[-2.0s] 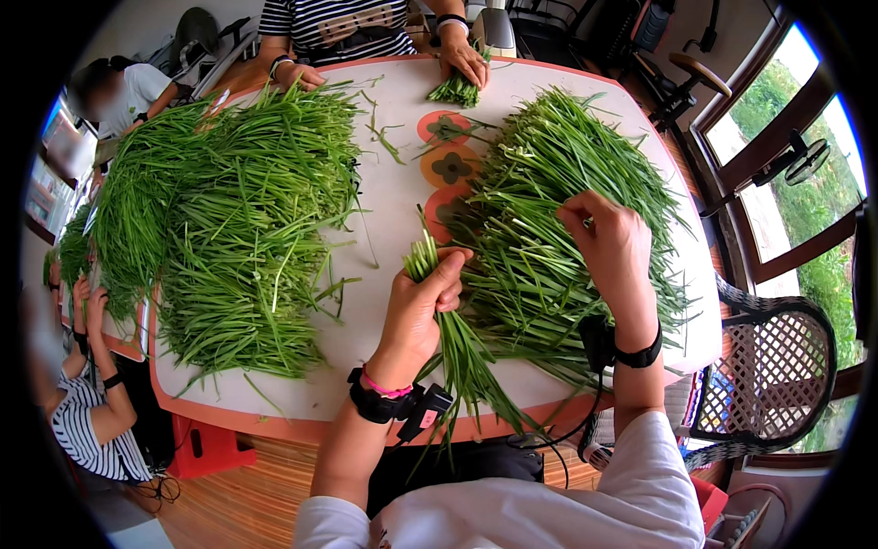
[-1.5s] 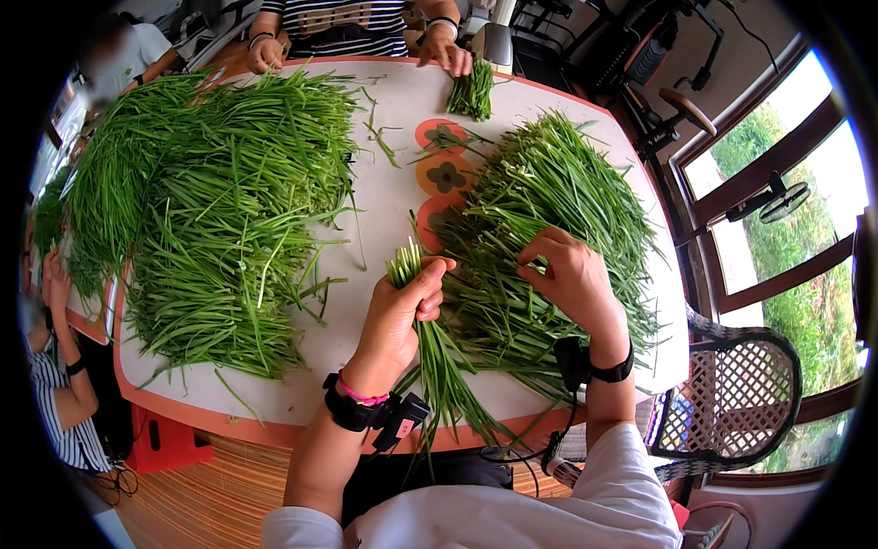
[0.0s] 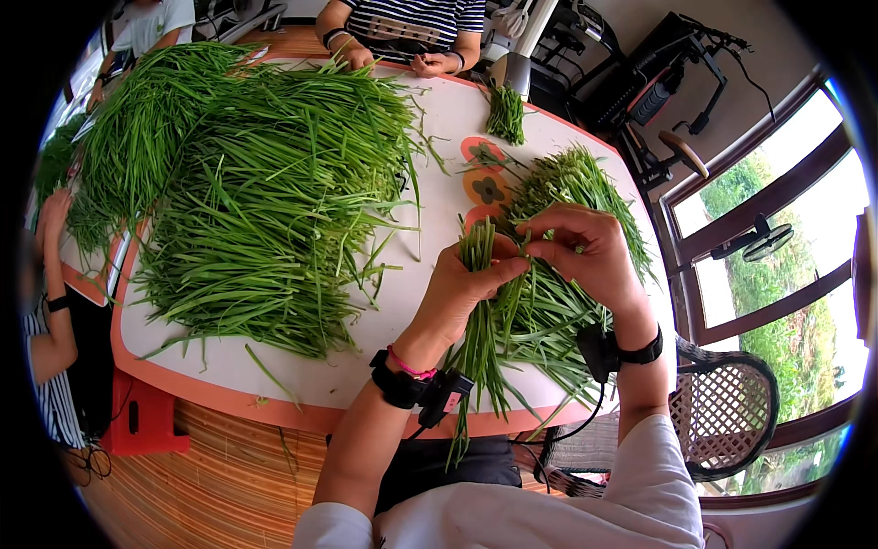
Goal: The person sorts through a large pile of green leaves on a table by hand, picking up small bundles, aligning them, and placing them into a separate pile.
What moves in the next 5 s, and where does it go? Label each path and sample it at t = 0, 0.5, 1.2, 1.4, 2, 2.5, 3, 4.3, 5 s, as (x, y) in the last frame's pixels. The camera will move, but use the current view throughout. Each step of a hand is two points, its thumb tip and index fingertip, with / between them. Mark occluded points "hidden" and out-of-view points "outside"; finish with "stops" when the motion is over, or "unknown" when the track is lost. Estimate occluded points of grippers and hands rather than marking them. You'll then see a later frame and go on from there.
bunch of green chives: (479, 316) (487, 326) (488, 317) (489, 322) (499, 327) (495, 321) (497, 316) (500, 330) (514, 330)
left hand: (523, 263)/(517, 253) (527, 266)/(532, 273) (502, 245)/(512, 261) (511, 249)/(515, 268) (529, 280)/(528, 276) (509, 257)/(514, 266) (508, 251)/(517, 259) (535, 277)/(540, 273) (528, 274)/(531, 283)
right hand: (535, 248)/(531, 232) (600, 230)/(597, 225) (591, 307)/(593, 300) (561, 267)/(564, 262) (530, 258)/(530, 255) (560, 266)/(568, 261) (580, 244)/(580, 244) (543, 266)/(540, 251) (587, 332)/(582, 317)

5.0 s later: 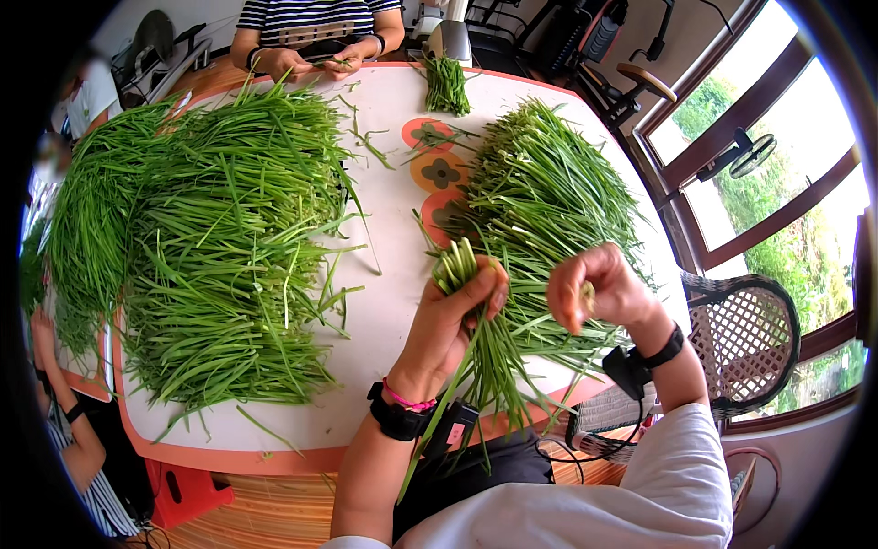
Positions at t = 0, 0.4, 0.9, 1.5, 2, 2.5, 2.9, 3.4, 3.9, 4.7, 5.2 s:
bunch of green chives: (488, 336) (473, 328) (475, 328) (472, 327) (467, 323) (481, 329) (475, 326) (480, 326) (474, 319) stops
left hand: (489, 270)/(497, 278) (463, 250)/(474, 255) (480, 255)/(494, 256) (461, 250)/(482, 254) (456, 248)/(464, 256) (477, 254)/(488, 252) (465, 249)/(476, 255) (475, 254)/(482, 249) (455, 246)/(469, 250) (469, 254)/(465, 251) (471, 255)/(464, 249)
right hand: (573, 321)/(563, 304) (604, 377)/(594, 371) (524, 214)/(521, 204) (509, 213)/(502, 205) (534, 234)/(532, 226) (481, 236)/(475, 225) (529, 241)/(529, 234) (485, 244)/(481, 235) (495, 223)/(497, 216) (504, 208)/(503, 202) (455, 225)/(455, 219)

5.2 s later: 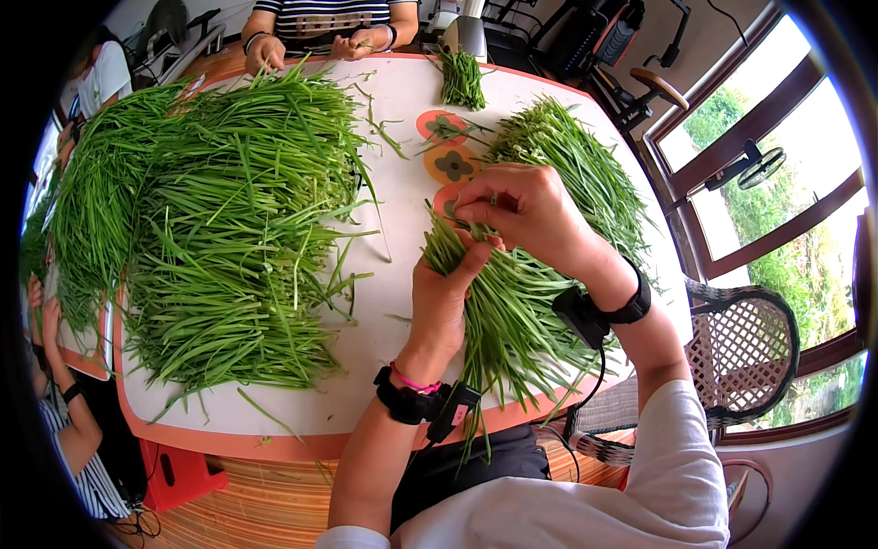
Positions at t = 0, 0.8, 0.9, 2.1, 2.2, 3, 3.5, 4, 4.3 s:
bunch of green chives: (490, 305) (490, 308) (491, 307) (495, 316) (496, 315) (495, 314) (498, 328) (480, 311) (482, 306)
left hand: (486, 246)/(479, 239) (471, 239)/(474, 253) (471, 238)/(474, 253) (487, 248)/(495, 244) (490, 249)/(499, 246) (486, 249)/(494, 253) (511, 263)/(518, 271) (453, 233)/(463, 235) (469, 232)/(472, 240)
right hand: (473, 215)/(473, 209) (533, 217)/(530, 212) (534, 219)/(532, 214) (499, 238)/(489, 224) (500, 240)/(491, 228) (498, 248)/(502, 240) (549, 271)/(538, 260) (599, 412)/(588, 404) (542, 236)/(544, 224)

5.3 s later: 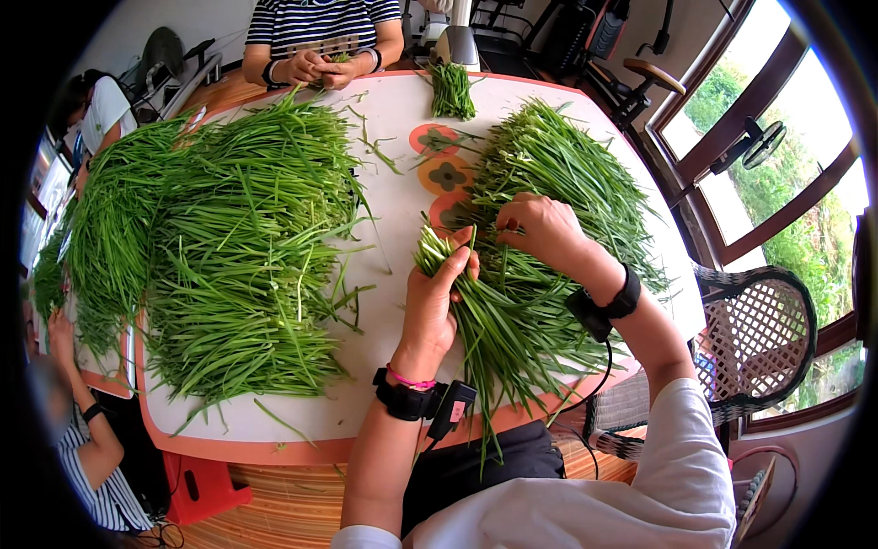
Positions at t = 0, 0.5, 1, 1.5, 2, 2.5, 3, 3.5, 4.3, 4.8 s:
bunch of green chives: (477, 307) (482, 304) (476, 321) (420, 358) (54, 280) hidden hidden hidden hidden hidden
left hand: (465, 247)/(467, 235) (461, 248)/(463, 240) (462, 252)/(469, 253) (390, 258)/(405, 265) (135, 225)/(137, 191) (261, 255)/(225, 208) (458, 295)/(428, 234) (546, 291)/(527, 237) (459, 243)/(465, 235) (494, 256)/(490, 240)
right hand: (504, 239)/(506, 226) (465, 233)/(468, 232) (473, 245)/(475, 237) (536, 366)/(538, 364) (561, 376)/(560, 377) (556, 387)/(553, 381) (736, 381)/(735, 363) unknown

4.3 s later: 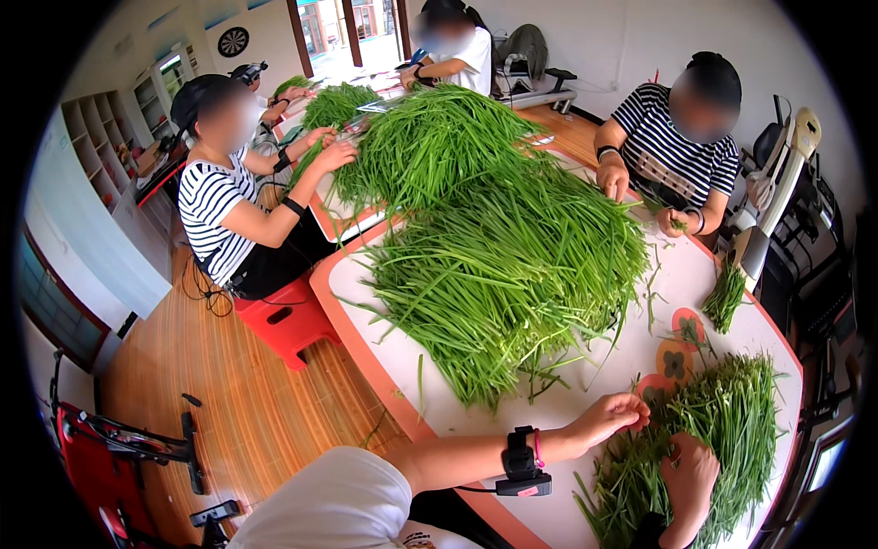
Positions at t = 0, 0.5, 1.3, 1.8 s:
a few green chive leaves: (661, 460) (653, 458) (639, 422) (632, 411)
left hand: (639, 415)/(647, 413) (648, 444)/(657, 432) (639, 403)/(643, 410) (627, 395)/(629, 412)
right hand: (672, 459)/(679, 445) (662, 438)/(669, 428) (671, 439)/(672, 431) (617, 462)/(624, 446)

